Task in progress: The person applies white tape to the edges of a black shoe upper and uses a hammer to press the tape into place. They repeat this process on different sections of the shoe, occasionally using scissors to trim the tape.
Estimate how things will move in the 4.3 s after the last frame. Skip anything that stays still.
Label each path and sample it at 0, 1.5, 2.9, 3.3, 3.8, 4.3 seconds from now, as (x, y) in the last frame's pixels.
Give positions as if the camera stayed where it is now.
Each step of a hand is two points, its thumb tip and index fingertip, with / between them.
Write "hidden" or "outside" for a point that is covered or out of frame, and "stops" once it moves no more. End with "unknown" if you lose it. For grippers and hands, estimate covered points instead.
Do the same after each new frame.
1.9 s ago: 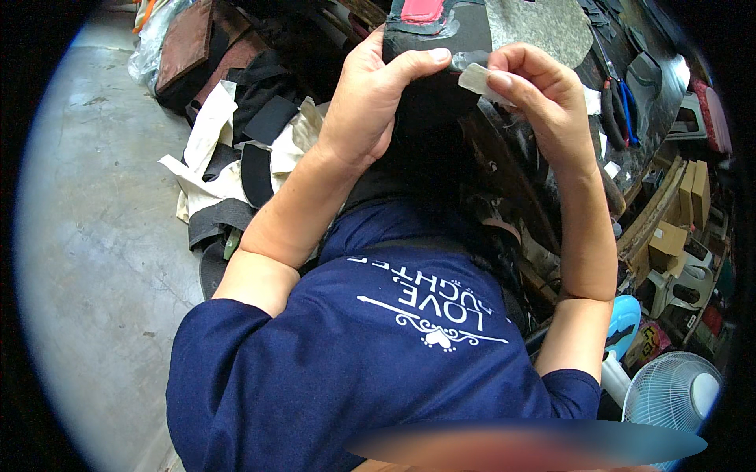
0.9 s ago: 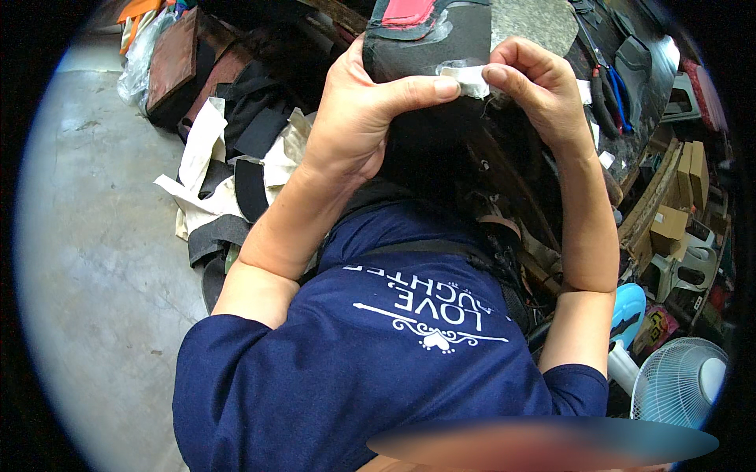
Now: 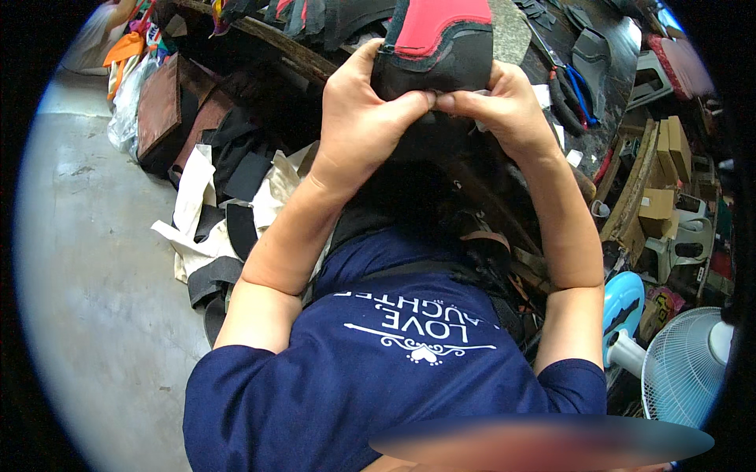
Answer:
black and red shoe upper: (435, 83) (449, 91) (447, 82) (444, 86) (434, 90) (441, 86)
hammer: (576, 179) (557, 55) (500, 86) (498, 86) (514, 84) (575, 81)
left hand: (435, 95)/(421, 49) (420, 48)/(419, 27) (413, 41)/(423, 24) (416, 48)/(420, 27) (417, 50)/(424, 22) (412, 38)/(426, 20)
right hand: (440, 103)/(434, 83) (568, 94)/(565, 59) (522, 104)/(522, 78) (517, 108)/(516, 78) (535, 107)/(535, 75) (568, 117)/(574, 82)

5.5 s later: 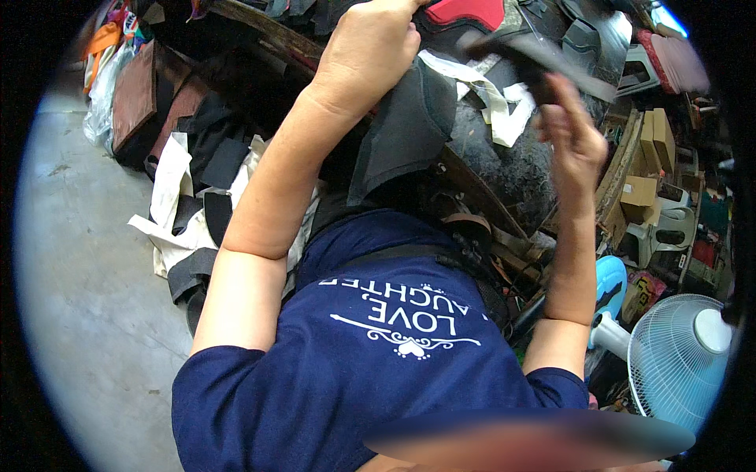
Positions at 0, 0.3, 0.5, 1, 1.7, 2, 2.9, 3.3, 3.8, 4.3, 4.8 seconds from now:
black and red shoe upper: (431, 65) (429, 64) (433, 61) (432, 51) (467, 56) (473, 69) (348, 24) (351, 59) outside outside outside
white tape strip: (478, 83) (467, 67) (470, 75) (493, 56) (502, 47) (506, 57) (507, 78) stops
hammer: (541, 83) (524, 129) (506, 145) (516, 148) stops
scissors with blue and black handles: (557, 65) (557, 65) (557, 65) (549, 64) (556, 172) (559, 163) (577, 95) (551, 78) (558, 74) stops
left hand: (406, 20)/outside (391, 28)/outside (399, 43)/(400, 13) (382, 43)/(392, 3) (425, 46)/(430, 6) (433, 58)/(434, 12) (370, 26)/(400, 30) (396, 43)/(418, 56) outside outside outside
right hand: (532, 105)/(532, 75) (531, 149)/(532, 120) (526, 162)/(526, 137) (559, 94)/(563, 74) (578, 195)/(525, 200) (573, 193)/(514, 195) (581, 103)/(558, 111) (550, 86)/(568, 85) (519, 126)/(537, 97) (517, 128)/(531, 98) (568, 41)/(601, 41)

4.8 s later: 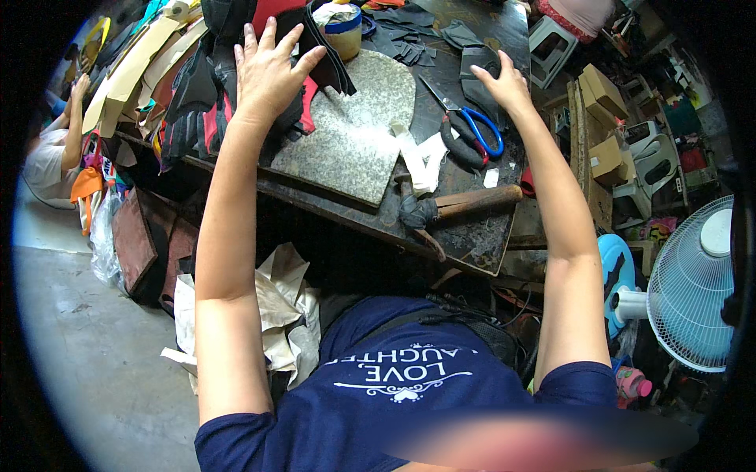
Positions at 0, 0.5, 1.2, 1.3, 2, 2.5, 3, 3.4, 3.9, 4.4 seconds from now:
black shoe upper: (476, 59) (489, 29) (340, 254) (347, 269) (340, 197) (341, 200) (337, 211) (328, 210) (323, 211) (322, 215)
white tape strip: (411, 156) (411, 156) (411, 156) (411, 156) (420, 158) (365, 191) (374, 198) (365, 198) (356, 194) (362, 199)
left hand: (321, 54)/(299, 23) (368, 114)/(361, 87) (254, 174)/(349, 187) (312, 259)/(361, 229) (324, 186)/(335, 177) (331, 189)/(340, 176) (343, 191)/(342, 171) (330, 190)/(331, 171) (351, 204)/(334, 175) (342, 209)/(326, 176)
right hand: (467, 71)/(496, 49) (506, 41)/(517, 43) (455, 262)/(367, 248) (445, 262)/(364, 260) (404, 133)/(417, 131) (368, 206)/(375, 185) (377, 196)/(367, 185) (375, 188)/(372, 187) (358, 198)/(366, 186) (376, 191)/(384, 191)

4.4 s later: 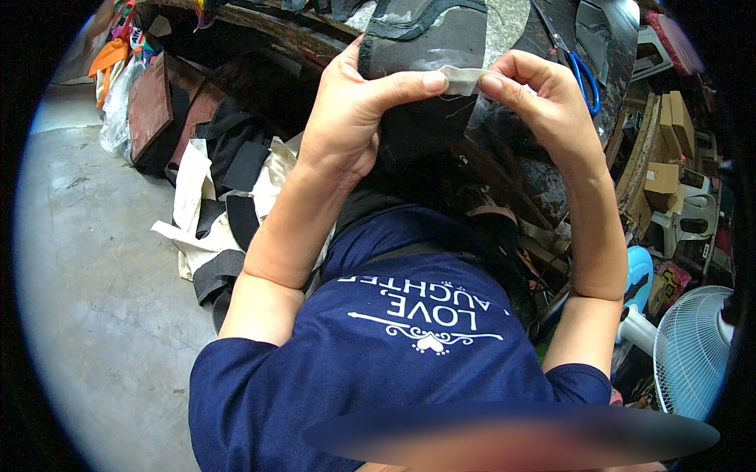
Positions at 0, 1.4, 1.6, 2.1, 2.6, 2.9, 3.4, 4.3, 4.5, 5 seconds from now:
black shoe upper: (425, 73) (455, 64) (453, 60) (447, 53) (449, 56) (450, 54) (444, 57) (442, 56) (438, 52) (421, 57)
white tape strip: (467, 81) (487, 67) (487, 67) (487, 67) (487, 67) (487, 67) (487, 67) (487, 67) (487, 67) (472, 64)
hammer: (530, 137) (530, 137) (544, 128) (523, 43) (566, 26) (535, 43) (566, 36) (499, 48) (551, 38) (551, 132)
left hand: (442, 81)/(428, 41) (430, 26)/outside (428, 12)/outside (430, 8)/outside (427, 11)/outside (428, 13)/outside (425, 2)/outside (419, 5)/outside (418, 3)/outside (399, 16)/outside
right hand: (480, 82)/(481, 89) (538, 138)/(548, 110) (557, 143)/(561, 115) (535, 60)/(537, 28) (549, 53)/(552, 25) (540, 61)/(544, 34) (549, 66)/(552, 33) (506, 64)/(508, 35) (542, 67)/(545, 36) (541, 150)/(544, 120)

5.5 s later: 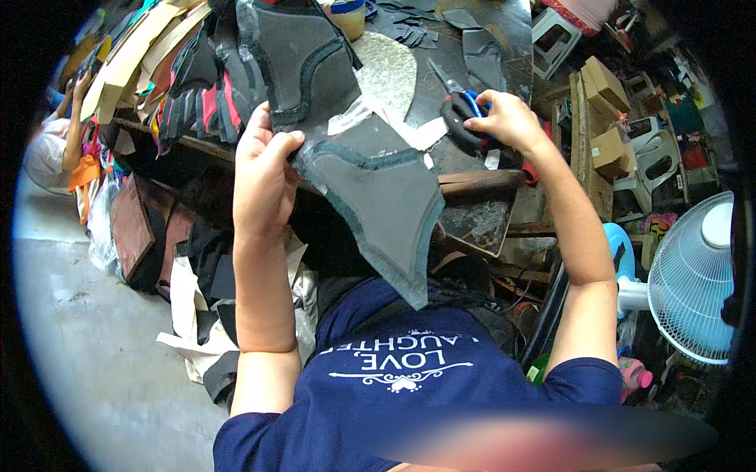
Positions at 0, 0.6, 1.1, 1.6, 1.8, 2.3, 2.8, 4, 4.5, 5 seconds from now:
black shoe upper: (337, 132) (355, 139) (375, 138) (372, 137) (373, 136) (287, 141) (365, 170) (284, 50) (276, 30) (276, 30)
white tape strip: (380, 113) (382, 113) (399, 114) (394, 113) (395, 112) (392, 153) stops
scissors with blue and black handles: (461, 99) (455, 196) (456, 173) (455, 167) (457, 167) (474, 115) (468, 92) stops
left hand: (301, 134)/(295, 96) (323, 133)/(322, 101) (343, 137)/(341, 100) (340, 137)/(338, 99) (341, 138)/(338, 98) (305, 130)/(334, 118) (345, 162)/(353, 129) (319, 45)/(297, 12) (366, 91)/(362, 71) (373, 115)/(366, 108)
right hand: (468, 122)/(479, 104) (518, 193)/(459, 220) (489, 180)/(436, 201) (499, 172)/(441, 194) (494, 176)/(440, 196) (481, 123)/(473, 133) (477, 107)/(489, 91) (435, 190)/(437, 153) (431, 189)/(437, 161) (429, 188)/(435, 165)

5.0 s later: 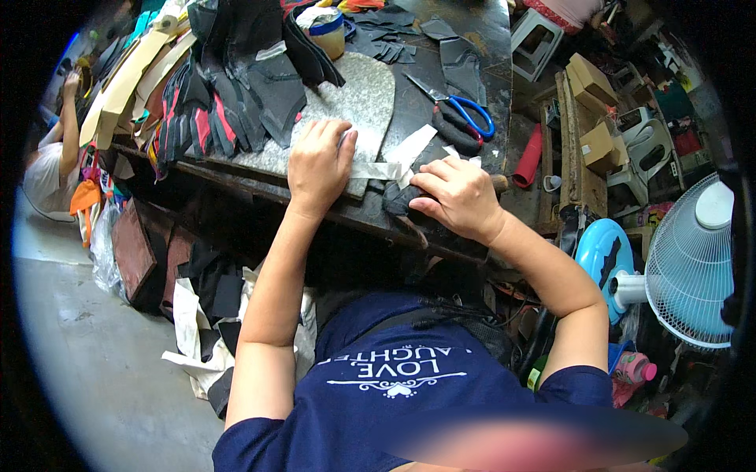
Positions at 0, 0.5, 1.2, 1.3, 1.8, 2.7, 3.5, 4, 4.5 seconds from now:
black shoe upper: (458, 57) (458, 57) (528, 49) (502, 81) (299, 229) (311, 205) (324, 200) (325, 202) (322, 214)
white tape strip: (378, 171) (378, 171) (378, 171) (378, 171) (377, 160) (375, 141) (364, 182) (353, 187) (356, 192)
left hand: (354, 134)/(348, 127) (350, 134)/(345, 132) (352, 126)/(345, 125) (325, 120)/(337, 113) (232, 241)/(292, 179) (310, 175)/(319, 166) (319, 177)/(329, 173) (316, 175)/(326, 169) (342, 180)/(346, 174)
right hand: (412, 200)/(417, 177) (433, 63)/(469, 42) (532, 36)/(531, 2) (520, 69)/(523, 0) (407, 164)/(323, 158) (391, 140)/(386, 135) (376, 171)/(371, 165) (374, 183)/(372, 176) (357, 175)/(361, 181)

